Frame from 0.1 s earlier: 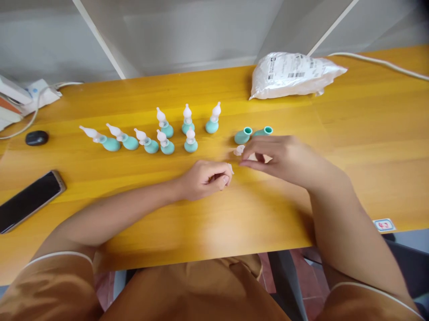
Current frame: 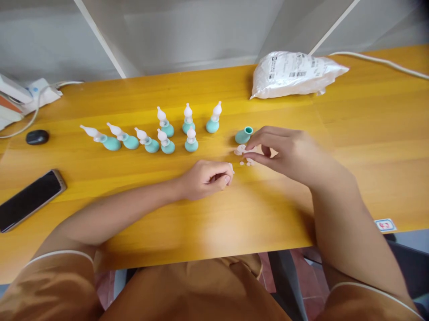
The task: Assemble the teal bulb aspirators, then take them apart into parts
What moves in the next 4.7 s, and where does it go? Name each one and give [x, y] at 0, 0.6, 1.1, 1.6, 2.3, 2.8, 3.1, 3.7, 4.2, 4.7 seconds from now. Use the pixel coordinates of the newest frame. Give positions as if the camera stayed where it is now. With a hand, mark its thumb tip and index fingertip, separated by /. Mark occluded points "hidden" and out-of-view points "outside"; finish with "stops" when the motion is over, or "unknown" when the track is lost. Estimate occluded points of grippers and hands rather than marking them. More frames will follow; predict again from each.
clear plastic connector: [239, 150] [239, 150] [238, 151] [236, 167] [227, 164] stops
left hand: [230, 178]/[225, 187] [229, 177]/[224, 185] [229, 176]/[225, 183] [238, 176]/[231, 174] [231, 170]/[227, 171] [231, 170]/[228, 172] [230, 169]/[229, 170] stops
right hand: [246, 155]/[243, 156] [242, 152]/[239, 154] [241, 153]/[237, 153] [241, 175]/[237, 163] [242, 158]/[244, 163] [242, 160]/[241, 166] [240, 164]/[239, 169] [237, 170]/[235, 169] [238, 169]/[235, 170] [238, 168]/[231, 166]

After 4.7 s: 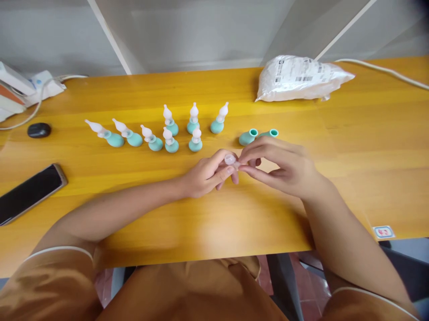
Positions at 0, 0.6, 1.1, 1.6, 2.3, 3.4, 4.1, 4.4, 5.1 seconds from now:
white pointed nozzle tip: hidden hidden hidden hidden hidden [249, 154] [241, 163] stops
left hand: [237, 169]/[233, 168] [236, 168]/[236, 167] [236, 169]/[235, 168] [237, 169]/[234, 167] [232, 168]/[230, 169] [238, 167]/[231, 159] [238, 168]/[230, 161] [239, 169]/[228, 164] [238, 169]/[228, 165]
right hand: [243, 169]/[236, 167] [244, 168]/[234, 168] [245, 166]/[235, 169] [249, 162]/[241, 164] [236, 166]/[230, 166] [248, 161]/[239, 150] [245, 165]/[238, 164] [244, 166]/[237, 161] [245, 165]/[235, 164]

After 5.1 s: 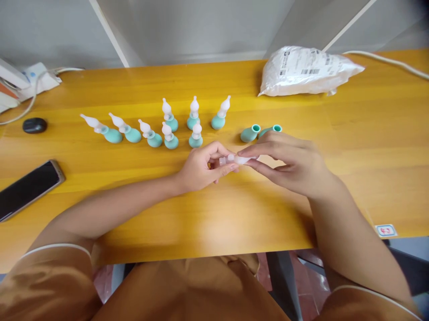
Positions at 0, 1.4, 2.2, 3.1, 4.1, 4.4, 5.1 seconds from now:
white pointed nozzle tip: [242, 160] [241, 162] [238, 163] [242, 164] [241, 177] [235, 177] hidden
clear plastic connector: [228, 160] [226, 162] [224, 164] [227, 163] [230, 174] [227, 171] [240, 164]
teal rubber bulb: [249, 134] [249, 134] [249, 134] [249, 134] [249, 134] [250, 132] [269, 141]
left hand: [240, 166]/[229, 162] [239, 169]/[225, 163] [236, 171]/[223, 166] [240, 172]/[231, 163] [238, 184]/[230, 176] [234, 183]/[227, 173] [239, 164]/[235, 170]
right hand: [247, 162]/[237, 161] [240, 172]/[251, 169] [238, 172]/[253, 173] [240, 168]/[238, 165] [254, 134]/[252, 133] [255, 136]/[252, 136] [253, 148]/[254, 130]

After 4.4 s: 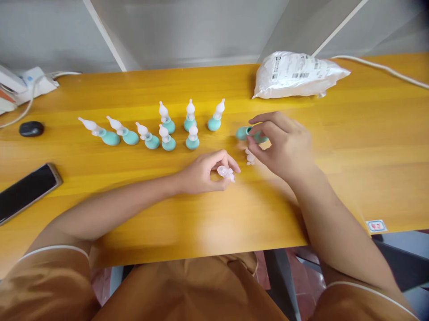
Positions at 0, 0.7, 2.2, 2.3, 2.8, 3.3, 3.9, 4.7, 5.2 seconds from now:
white pointed nozzle tip: [231, 177] hidden hidden hidden hidden hidden [221, 177] hidden hidden
clear plastic connector: [223, 171] [235, 164] [232, 159] [233, 160] [232, 162] [230, 164] [230, 172] [229, 165] [228, 160]
teal rubber bulb: [243, 134] [259, 141] [246, 153] [245, 155] [240, 157] [238, 160] [240, 169] [237, 161] [235, 158]
left hand: [230, 183]/[222, 173] [234, 165]/[231, 170] [236, 158]/[227, 162] [238, 160]/[225, 163] [238, 164]/[224, 166] [239, 166]/[224, 167] [237, 169]/[224, 175] [236, 164]/[221, 167] [229, 161]/[219, 165]
right hand: [249, 137]/[246, 137] [247, 148]/[247, 132] [251, 147]/[239, 152] [249, 146]/[239, 153] [244, 148]/[237, 156] [240, 154]/[235, 157] [244, 171]/[237, 166] [239, 154]/[239, 159] [239, 151]/[237, 156]

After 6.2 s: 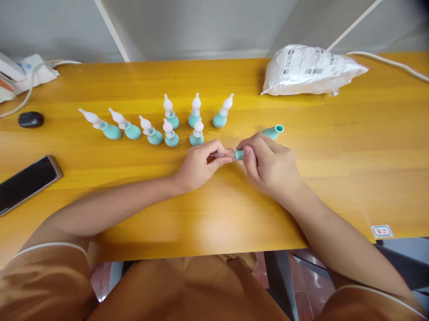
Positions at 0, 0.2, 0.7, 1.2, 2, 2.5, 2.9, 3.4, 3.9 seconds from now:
white pointed nozzle tip: hidden hidden hidden [227, 167] [330, 46] [312, 112] [249, 134] [225, 128] [224, 126]
clear plastic connector: [231, 155] [230, 156] [229, 151] [238, 160] [325, 69] [288, 120] [236, 136] [220, 134] [220, 133]
teal rubber bulb: [241, 154] [242, 155] [251, 145] [260, 144] [321, 96] [257, 127] [224, 136] [214, 140] [215, 139]
left hand: [234, 158]/[222, 161] [234, 160]/[222, 163] [236, 153]/[226, 154] [224, 140]/[226, 157] [240, 168]/[232, 183] [242, 189]/[225, 196] [242, 202]/[220, 199] stops
right hand: [244, 149]/[237, 152] [240, 154]/[233, 152] [245, 155]/[239, 140] [252, 146]/[251, 146] [324, 99]/[317, 96] [252, 134]/[249, 132] [223, 145]/[222, 132] [216, 145]/[217, 141] [259, 135]/[249, 131]

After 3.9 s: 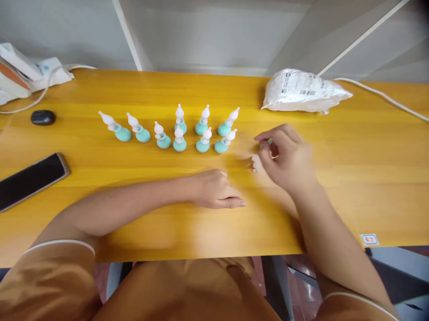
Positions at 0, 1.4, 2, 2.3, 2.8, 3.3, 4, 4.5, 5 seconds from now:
clear plastic connector: [256, 158] [240, 168] [238, 168] [238, 168] [238, 168] hidden hidden hidden hidden
white pointed nozzle tip: [257, 165] [257, 165] [257, 165] [258, 166] [273, 156] [255, 174] [264, 171] [257, 174] [255, 173]
left hand: [244, 206]/[224, 205] [241, 195]/[223, 198] [241, 196]/[224, 198] [241, 196]/[224, 198] [245, 194]/[227, 197] [254, 185]/[241, 187] [251, 181]/[245, 182] [252, 181]/[240, 183] [253, 179]/[238, 176]
right hand: [262, 145]/[253, 141] [237, 172]/[235, 172] [252, 169]/[252, 174] [254, 167]/[255, 172] [262, 165]/[265, 161] [247, 184]/[249, 176] [259, 181]/[260, 172] [254, 183]/[254, 177] [251, 182]/[251, 177]

